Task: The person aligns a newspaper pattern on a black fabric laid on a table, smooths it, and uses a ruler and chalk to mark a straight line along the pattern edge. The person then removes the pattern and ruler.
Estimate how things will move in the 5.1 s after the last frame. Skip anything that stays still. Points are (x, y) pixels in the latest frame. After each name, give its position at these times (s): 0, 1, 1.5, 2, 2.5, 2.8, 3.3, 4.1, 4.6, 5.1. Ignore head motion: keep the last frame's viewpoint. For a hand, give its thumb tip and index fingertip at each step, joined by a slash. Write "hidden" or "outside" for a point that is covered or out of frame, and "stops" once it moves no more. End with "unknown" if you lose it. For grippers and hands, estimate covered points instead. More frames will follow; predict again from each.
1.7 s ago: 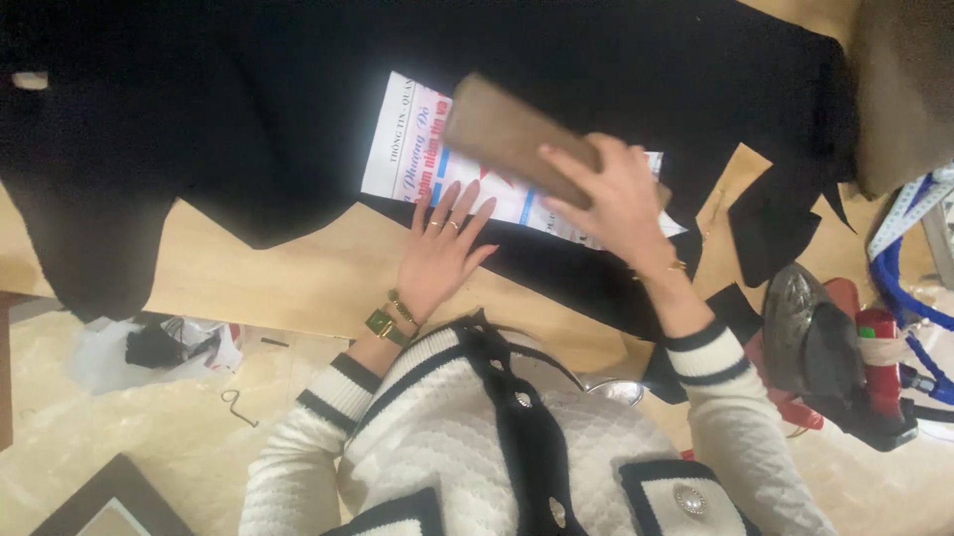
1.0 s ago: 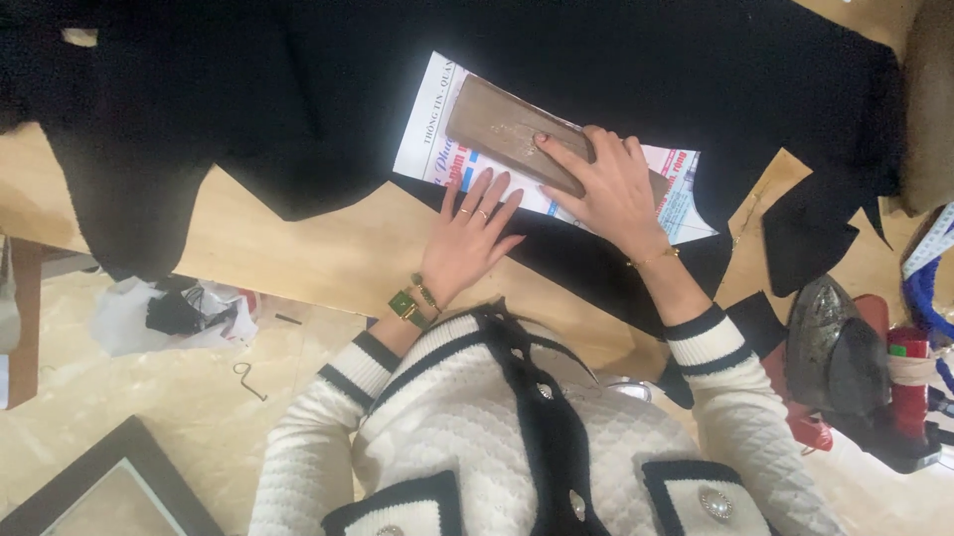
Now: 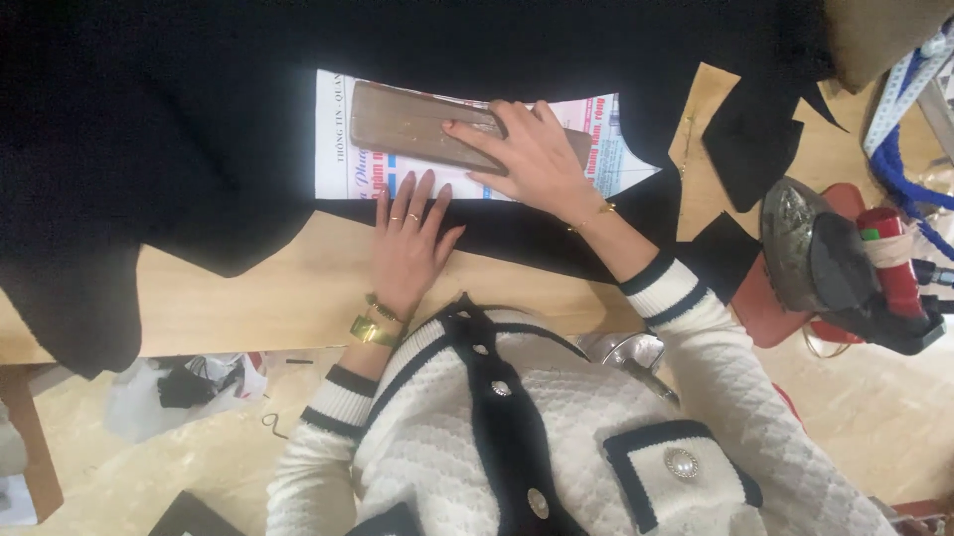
white tailor's chalk: hidden hidden hidden hidden hidden (736, 26) (642, 110) (633, 102) (659, 64) (638, 127)
left hand: (462, 225)/(449, 185) (465, 226)/(452, 187) (465, 224)/(453, 185) (462, 219)/(450, 183) (460, 220)/(454, 186) (541, 229)/(542, 187) (620, 196)/(609, 140) (614, 195)/(608, 133) (612, 197)/(610, 134) (609, 207)/(606, 149)
right hand: (466, 170)/(449, 122) (470, 180)/(453, 137) (487, 163)/(482, 97) outside outside (733, 24)/(748, 8) (645, 108)/(654, 84) (637, 94)/(639, 84) (658, 65)/(681, 45) (638, 120)/(646, 107)

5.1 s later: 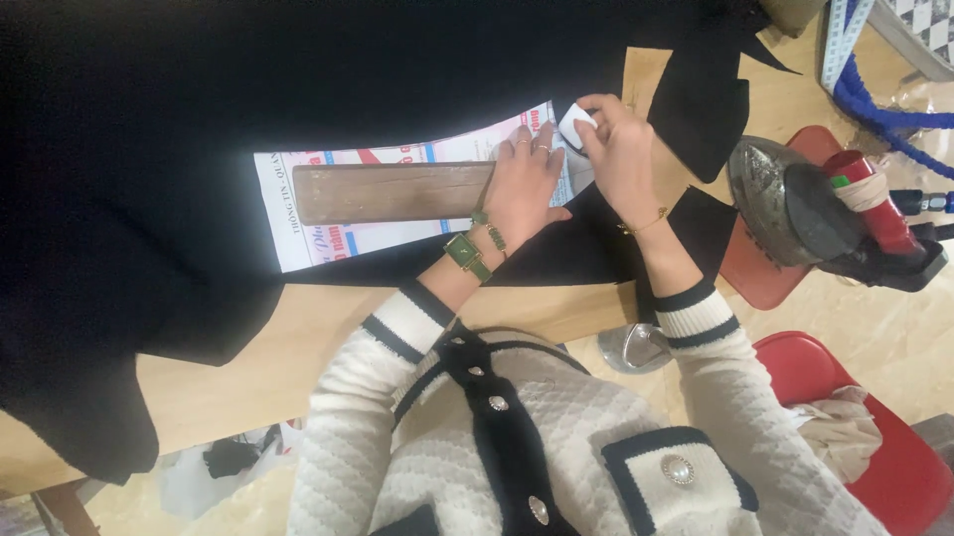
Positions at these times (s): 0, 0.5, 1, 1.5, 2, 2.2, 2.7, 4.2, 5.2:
white tailor's chalk: (577, 127) (602, 147) (590, 152) (616, 156) (610, 162) (609, 148) (609, 112) (432, 141) (347, 149)
left hand: (572, 208)/(556, 152) (567, 210)/(562, 152) (589, 221)/(586, 165) (595, 222)/(600, 166) (596, 220)/(604, 167) (595, 221)/(604, 166) (598, 201)/(585, 141) (581, 188)/(546, 147) (545, 211)/(584, 161)
right hand: (575, 120)/(579, 106) (605, 154)/(593, 141) (596, 150)/(583, 144) (628, 152)/(621, 158) (623, 161)/(610, 163) (644, 162)/(636, 166) (611, 102)/(615, 105) (430, 141)/(436, 138) (346, 151)/(353, 150)

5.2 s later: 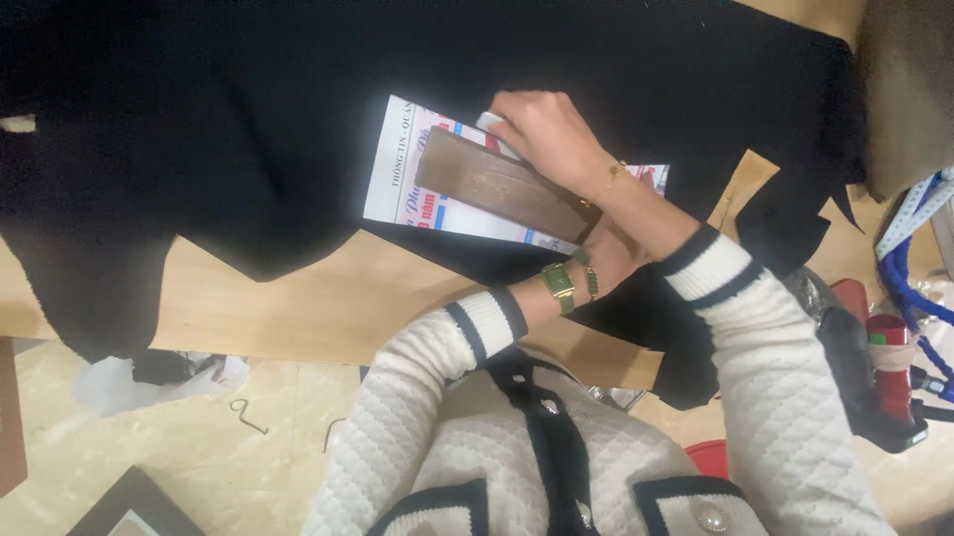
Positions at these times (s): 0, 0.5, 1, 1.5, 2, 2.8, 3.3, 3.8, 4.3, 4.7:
white tailor's chalk: (490, 124) (473, 108) (470, 119) (367, 74) (403, 93) (336, 40) (344, 128) (322, 98) (308, 145) (340, 206)
left hand: (614, 253)/(673, 224) (546, 264)/(542, 258) (404, 155)/(409, 125) (403, 156)/(403, 118) (407, 162)/(403, 116) (392, 151)/(392, 127) (494, 210)/(477, 196) (422, 238)/(417, 240) (419, 282)/(387, 248) (433, 275)/(382, 234)
right hand: (489, 125)/(495, 127) (471, 109)/(479, 109) (475, 123)/(474, 120) (368, 75)/(372, 70) (405, 95)/(407, 90) (341, 39)/(348, 36) (352, 122)/(355, 116) (340, 96)/(344, 106) (315, 152)/(314, 148) (341, 201)/(343, 195)

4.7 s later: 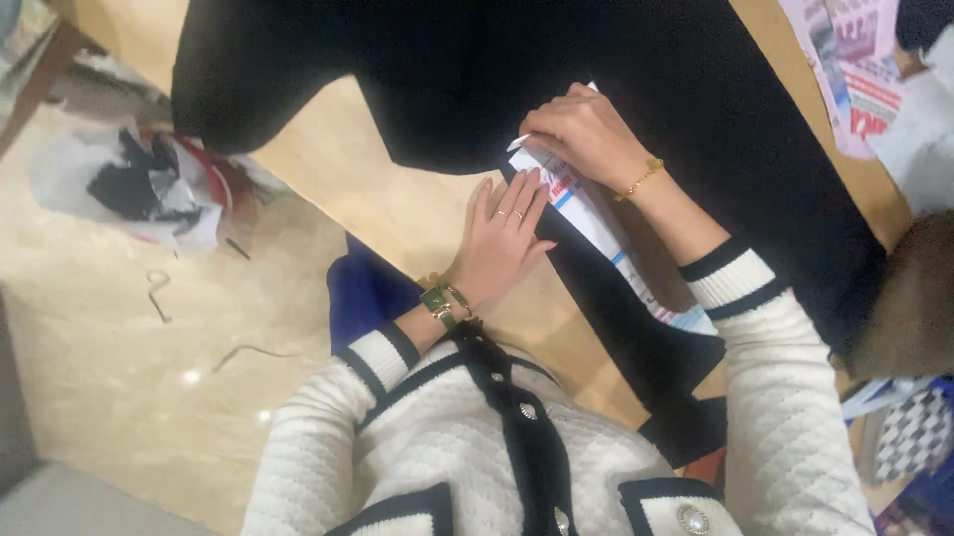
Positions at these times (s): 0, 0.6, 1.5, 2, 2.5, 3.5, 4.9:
white tailor's chalk: (520, 143) (511, 164) (541, 132) (580, 92) (555, 120) (589, 92) (515, 171)
left hand: (557, 243)/(545, 185) (562, 235)/(547, 189) (556, 215)/(547, 175) (557, 199)/(561, 162) (558, 177)/(570, 144) (560, 155)/(587, 120) (512, 160)/(545, 132)
right hand: (525, 139)/(529, 136) (515, 155)/(530, 156) (553, 119)/(555, 121) (589, 80)/(595, 78) (569, 108)/(568, 104) (603, 80)/(604, 76) (522, 178)/(526, 179)

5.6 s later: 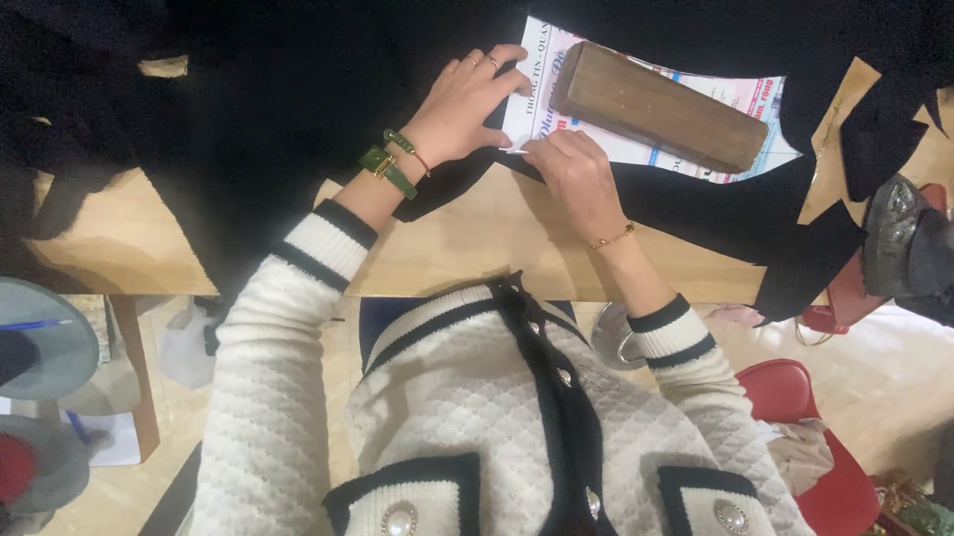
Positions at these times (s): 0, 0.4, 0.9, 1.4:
white tailor's chalk: (517, 150) (508, 146) (548, 156) (585, 159)
left hand: (509, 139)/(525, 93) (509, 137)/(523, 97) (532, 141)/(526, 83) (530, 144)/(528, 87)
right hand: (528, 155)/(528, 149) (515, 152)/(513, 150) (557, 155)/(559, 156) (580, 166)/(584, 158)

